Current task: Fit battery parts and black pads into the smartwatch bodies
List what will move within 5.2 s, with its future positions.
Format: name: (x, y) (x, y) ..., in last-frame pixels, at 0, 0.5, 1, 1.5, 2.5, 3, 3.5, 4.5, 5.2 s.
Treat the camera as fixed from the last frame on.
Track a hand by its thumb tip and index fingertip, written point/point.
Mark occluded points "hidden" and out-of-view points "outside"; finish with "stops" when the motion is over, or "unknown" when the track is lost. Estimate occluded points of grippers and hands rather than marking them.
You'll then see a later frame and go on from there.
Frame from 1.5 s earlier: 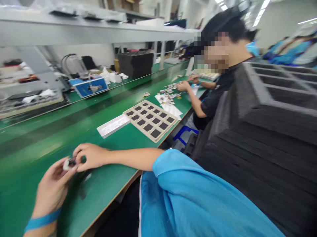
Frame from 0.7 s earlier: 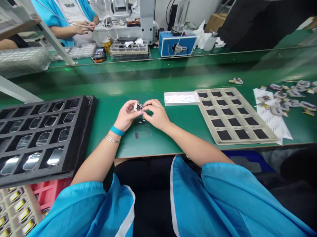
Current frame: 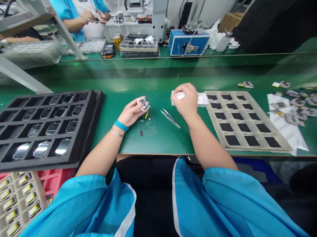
smartwatch body with yellow battery: (144, 105) (142, 105) (144, 109) (149, 114) (142, 111) hidden hidden (143, 114) (146, 113)
left hand: (143, 104)/(145, 97) (143, 107)/(141, 98) (144, 110)/(142, 102) (148, 114)/(149, 106) (144, 108)/(141, 106) unknown
right hand: (174, 95)/(173, 96) (148, 114)/(147, 102) (154, 107)/(154, 102) (151, 107)/(148, 104) (143, 128)/(143, 130) (141, 122)/(141, 131) (141, 115)/(140, 118) (144, 114)/(147, 111) (147, 105)/(147, 106)

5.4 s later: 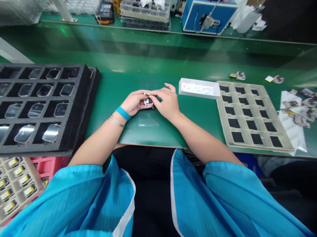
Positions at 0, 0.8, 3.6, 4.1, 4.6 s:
smartwatch body with yellow battery: (148, 100) (148, 94) hidden outside outside
smartwatch body with yellow battery: (240, 76) (240, 76) (240, 76) (220, 74) (219, 56)
left hand: (149, 98)/(151, 94) (155, 94)/(154, 89) unknown
right hand: (149, 95)/(146, 96) (148, 100)/(147, 87) (151, 120)/(151, 115) (217, 51)/(222, 61) (212, 61)/(217, 57)

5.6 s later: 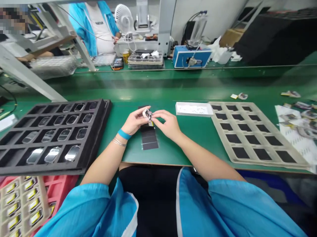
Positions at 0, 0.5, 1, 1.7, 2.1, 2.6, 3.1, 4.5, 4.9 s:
smartwatch body with yellow battery: (148, 115) (150, 115) (151, 115) (136, 117) (140, 120) (149, 125) (142, 122) stops
left hand: (150, 121)/(150, 108) (152, 125)/(149, 110) (153, 123)/(149, 109) (145, 118)/(143, 108) (148, 119)/(147, 110) (156, 123)/(155, 119) (147, 117)/(147, 116) stops
right hand: (152, 118)/(151, 118) (152, 119)/(149, 121) (154, 118)/(152, 120) (148, 126)/(149, 121) (155, 123)/(156, 119) (153, 116)/(149, 114) (154, 120)/(153, 121) stops

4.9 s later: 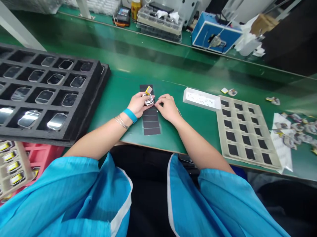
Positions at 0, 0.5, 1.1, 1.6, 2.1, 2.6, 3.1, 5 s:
smartwatch body with yellow battery: (149, 100) (148, 100) (150, 101) (153, 105) (152, 105) (156, 104) (154, 105) outside
smartwatch body with yellow battery: (232, 92) (232, 92) (232, 92) (232, 92) (232, 92) (232, 92) (232, 92) (207, 89)
left hand: (151, 97)/(150, 94) (152, 97)/(150, 94) (153, 97)/(152, 94) (157, 101)/(157, 100) (156, 100)/(155, 99) (157, 104)/(159, 99) (156, 103)/(159, 98) outside
right hand: (156, 104)/(154, 106) (156, 104)/(156, 104) (160, 98)/(162, 101) (155, 104)/(161, 101) (156, 105)/(157, 105) (160, 95)/(161, 97) (157, 100)/(154, 101) (200, 81)/(215, 76)

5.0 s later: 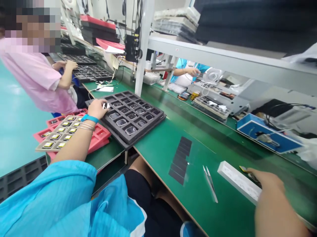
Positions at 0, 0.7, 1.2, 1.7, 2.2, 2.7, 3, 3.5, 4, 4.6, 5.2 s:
smartwatch body with yellow battery: (252, 175) (202, 151) (205, 150) (205, 151) (206, 151) (202, 147) (206, 149) (206, 160) (195, 156) (188, 148) (188, 149)
left hand: (114, 106)/(108, 105) (199, 160)/(206, 149) (202, 158)/(205, 146) (201, 160)/(203, 147) (203, 155)/(204, 144) (200, 149)/(197, 138) (201, 151)/(199, 141) (203, 160)/(204, 155) (196, 154)/(196, 153) (189, 147)/(190, 145) (189, 148)/(190, 146)
right hand: (244, 164)/(264, 168) (200, 152)/(206, 149) (201, 154)/(199, 153) (202, 155)/(198, 153) (215, 158)/(210, 156) (197, 156)/(199, 151) (215, 162)/(211, 158) (209, 155)/(203, 151) (199, 151)/(199, 145) (187, 157)/(185, 157) (187, 156)/(186, 157)

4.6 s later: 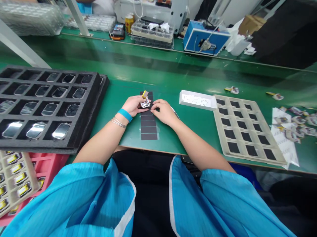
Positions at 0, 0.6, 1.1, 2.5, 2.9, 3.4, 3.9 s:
smartwatch body with yellow battery: (145, 103) (146, 104) (147, 104) (152, 109) (153, 108) (152, 102) (155, 103)
left hand: (147, 100)/(147, 97) (148, 101)/(148, 98) (149, 101)/(150, 99) (155, 105)/(157, 102) (157, 108)/(159, 104) (155, 103)/(158, 98) (161, 105)/(159, 100)
right hand: (152, 111)/(150, 111) (151, 109)/(151, 111) (156, 105)/(156, 107) (155, 101)/(155, 98) (156, 101)/(155, 102) (154, 106)/(152, 103) (153, 108)/(153, 96)

